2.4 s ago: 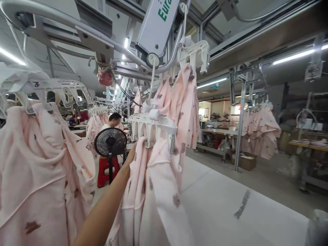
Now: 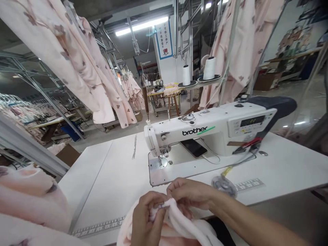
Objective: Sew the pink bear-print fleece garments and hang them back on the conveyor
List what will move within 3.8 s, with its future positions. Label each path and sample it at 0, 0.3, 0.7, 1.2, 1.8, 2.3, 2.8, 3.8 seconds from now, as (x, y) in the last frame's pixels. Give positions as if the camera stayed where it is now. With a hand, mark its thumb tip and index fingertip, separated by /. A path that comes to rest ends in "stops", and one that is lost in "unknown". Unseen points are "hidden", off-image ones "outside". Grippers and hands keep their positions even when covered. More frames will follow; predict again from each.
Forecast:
pink bear-print fleece garment: (172, 229) (171, 230) (165, 230) (165, 211) (169, 211) (169, 209) (170, 213) (168, 213)
left hand: (162, 205)/(162, 194) (158, 203)/(156, 189) (161, 197)/(159, 181) (160, 170)/(162, 170) (158, 162)/(160, 163) (157, 162)/(159, 163) (157, 161)/(159, 162) (156, 159)/(157, 157)
right hand: (170, 199)/(173, 204) (165, 194)/(168, 204) (167, 196)/(162, 205) (165, 168)/(168, 171) (168, 162)/(167, 163) (169, 161)/(168, 163) (168, 160)/(168, 161) (165, 157)/(167, 160)

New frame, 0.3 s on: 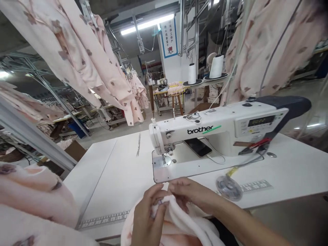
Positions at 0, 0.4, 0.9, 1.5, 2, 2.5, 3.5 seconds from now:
pink bear-print fleece garment: (174, 228) (168, 227) (168, 209) (172, 210) (172, 208) (173, 211) (171, 211)
left hand: (162, 200)/(161, 186) (166, 194)/(163, 179) (164, 168)/(166, 169) (162, 161)/(163, 162) (161, 161)/(163, 161) (161, 160)/(163, 160) (160, 158)/(161, 156)
right hand: (170, 191)/(172, 201) (172, 193)/(167, 201) (170, 167)/(172, 170) (172, 161)/(171, 162) (173, 160)/(172, 162) (172, 159)/(171, 160) (168, 156)/(171, 159)

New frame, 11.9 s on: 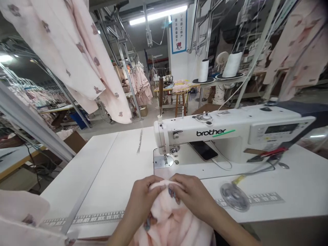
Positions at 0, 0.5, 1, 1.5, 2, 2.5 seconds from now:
pink bear-print fleece garment: (169, 219) (170, 202) (171, 197) (167, 192) (172, 202) (173, 205)
left hand: (163, 183)/(166, 183) (163, 162)/(164, 164) (162, 160)/(165, 161) (161, 162)/(164, 161) (162, 158)/(163, 157) (162, 157)/(164, 155)
right hand: (171, 183)/(172, 191) (172, 162)/(173, 166) (174, 160)/(175, 163) (172, 161)/(174, 166) (174, 157)/(174, 161) (173, 156)/(174, 158)

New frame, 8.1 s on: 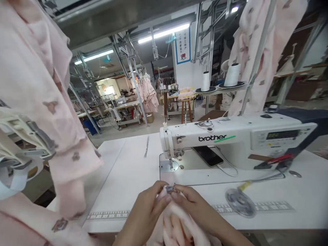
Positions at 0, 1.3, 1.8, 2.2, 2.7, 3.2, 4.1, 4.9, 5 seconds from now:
pink bear-print fleece garment: (174, 222) (185, 231) (174, 224) (175, 223) (178, 208) (178, 207) (177, 196) (178, 211) (177, 212)
left hand: (165, 196)/(166, 186) (169, 210)/(178, 197) (164, 192)/(164, 182) (166, 194)/(171, 188) (169, 168)/(172, 169) (169, 165)/(171, 167) (168, 163)/(170, 164) stops
right hand: (172, 193)/(168, 203) (175, 200)/(175, 200) (176, 201)/(176, 208) (174, 196)/(173, 201) (177, 168)/(178, 171) (179, 166)/(179, 168) (180, 164)/(180, 168) (179, 163)/(179, 166) (178, 163)/(180, 166)

